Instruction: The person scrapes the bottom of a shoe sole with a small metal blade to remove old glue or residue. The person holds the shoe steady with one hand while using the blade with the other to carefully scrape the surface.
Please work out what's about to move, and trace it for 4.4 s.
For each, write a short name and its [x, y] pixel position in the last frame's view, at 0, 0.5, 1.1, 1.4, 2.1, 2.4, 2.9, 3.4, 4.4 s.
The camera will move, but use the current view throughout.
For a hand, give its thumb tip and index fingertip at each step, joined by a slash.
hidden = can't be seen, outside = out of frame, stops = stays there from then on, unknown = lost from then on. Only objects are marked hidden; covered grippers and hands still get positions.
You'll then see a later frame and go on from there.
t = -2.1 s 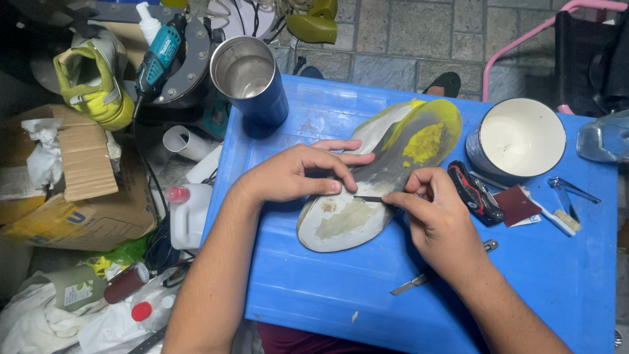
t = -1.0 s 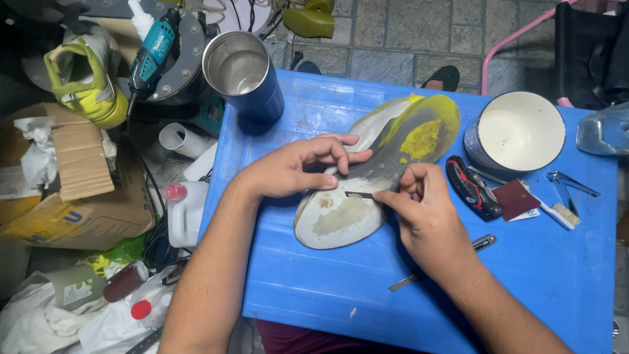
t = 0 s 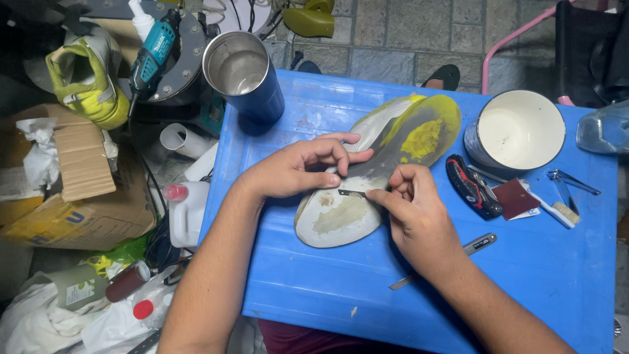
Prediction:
small dark metal blade: [355, 194] [354, 192] [386, 193] [386, 196] [370, 196] [370, 194] [361, 193] [364, 194] [365, 197]
left hand: [340, 189]/[340, 178] [339, 187]/[340, 177] [323, 200]/[349, 185] [348, 204]/[355, 187] [347, 202]/[346, 192] stops
right hand: [388, 206]/[369, 193] [386, 205]/[369, 192] [409, 202]/[407, 189] [405, 206]/[403, 194] [399, 217]/[382, 194] [398, 216]/[380, 193] [386, 214]/[372, 192] [390, 212]/[375, 192] [392, 213]/[376, 194]

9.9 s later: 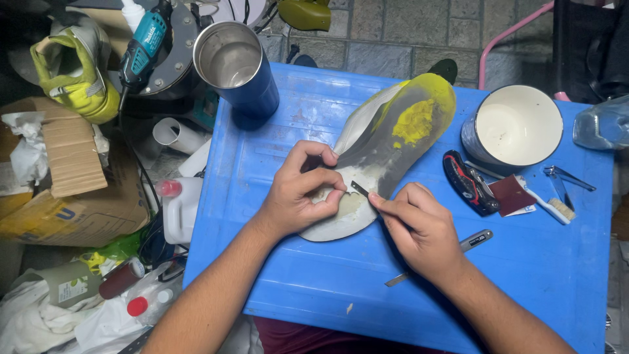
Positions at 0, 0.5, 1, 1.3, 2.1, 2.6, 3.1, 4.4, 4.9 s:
left hand: [342, 193]/[339, 185] [340, 192]/[340, 185] [342, 191]/[339, 185] [342, 192]/[340, 186] [342, 192]/[339, 187] [338, 188]/[336, 184] [353, 205]/[331, 172] [356, 200]/[328, 171] [355, 199]/[327, 172]
right hand: [381, 214]/[372, 197] [384, 215]/[375, 201] [385, 216]/[376, 202] [383, 215]/[374, 201] [378, 214]/[372, 200] [387, 219]/[379, 205] [379, 215]/[373, 201] [378, 217]/[375, 203] [378, 222]/[374, 210]

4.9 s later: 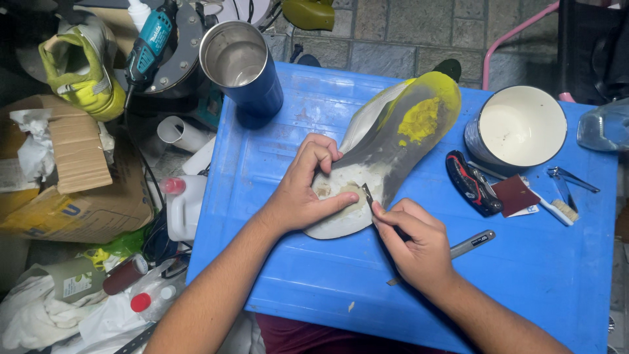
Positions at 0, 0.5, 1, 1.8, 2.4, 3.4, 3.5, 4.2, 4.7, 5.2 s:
small dark metal blade: [369, 196] [370, 199] [368, 194] [368, 203] [370, 203] [398, 187] [387, 188] [374, 193] [379, 196] [370, 188]
slim silver utility knife: [462, 249] [461, 247] [455, 248] [451, 248] [455, 246] [469, 229] stops
left hand: [355, 198]/[327, 171] [355, 197]/[324, 170] [354, 195]/[324, 172] [353, 197]/[323, 176] [354, 195]/[323, 174] [359, 200]/[365, 189] [356, 199]/[358, 189] [354, 187]/[357, 178] [360, 196]/[364, 182] [360, 191]/[358, 181]
right hand: [377, 221]/[373, 209] [377, 225]/[373, 213] [374, 222]/[370, 209] [373, 230]/[370, 219] [375, 229]/[370, 215] [418, 204]/[409, 189] [405, 209]/[397, 193] [392, 213]/[385, 196] [395, 214]/[389, 198] [386, 210]/[379, 191]

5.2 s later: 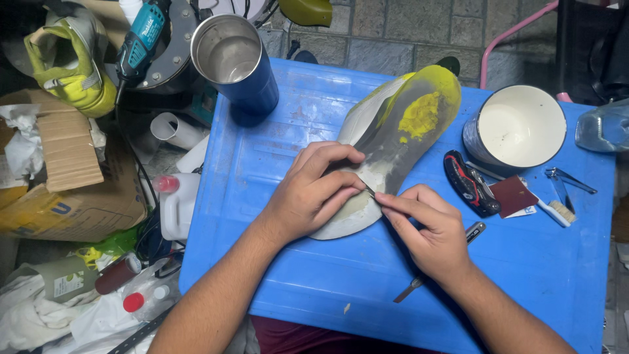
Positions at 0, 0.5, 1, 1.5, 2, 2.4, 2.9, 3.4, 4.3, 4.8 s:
small dark metal blade: [371, 191] [369, 191] [372, 196] [368, 194] [366, 193] [376, 201] [369, 194] [366, 193] [368, 196] [386, 208]
left hand: [360, 194]/[359, 184] [354, 189]/[355, 182] [354, 189]/[355, 182] [353, 189]/[354, 182] stops
right hand: [387, 213]/[380, 194] [388, 216]/[380, 196] [392, 222]/[383, 202] [387, 221]/[380, 200] [383, 219]/[376, 198] [401, 225]/[391, 207] [387, 219]/[381, 201] [382, 217]/[375, 195] [384, 224]/[379, 202] [411, 229]/[400, 207]

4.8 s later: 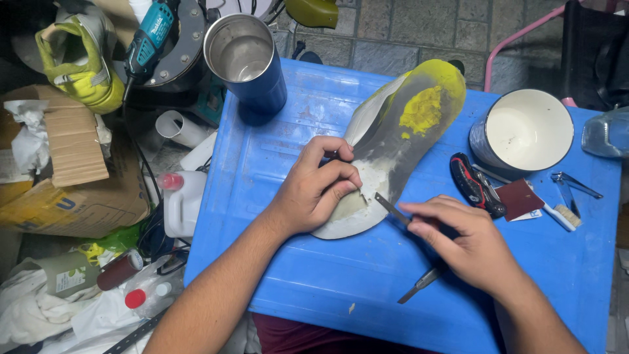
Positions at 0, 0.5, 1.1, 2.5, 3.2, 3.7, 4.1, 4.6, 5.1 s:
grey and yellow shoe: [388, 149] [396, 156] [401, 159] [397, 157] stops
small dark metal blade: [390, 207] [413, 183] [401, 191] [375, 192] [378, 195] [375, 193] stops
left hand: [354, 186]/[354, 180] [356, 203]/[377, 177] [362, 211]/[361, 201] [360, 200]/[359, 192] [357, 200]/[354, 194] stops
right hand: [415, 229]/[404, 206] [428, 203]/[422, 184] [419, 212]/[412, 192] [404, 206]/[393, 194] [405, 211]/[398, 196] [401, 213]/[394, 197] stops

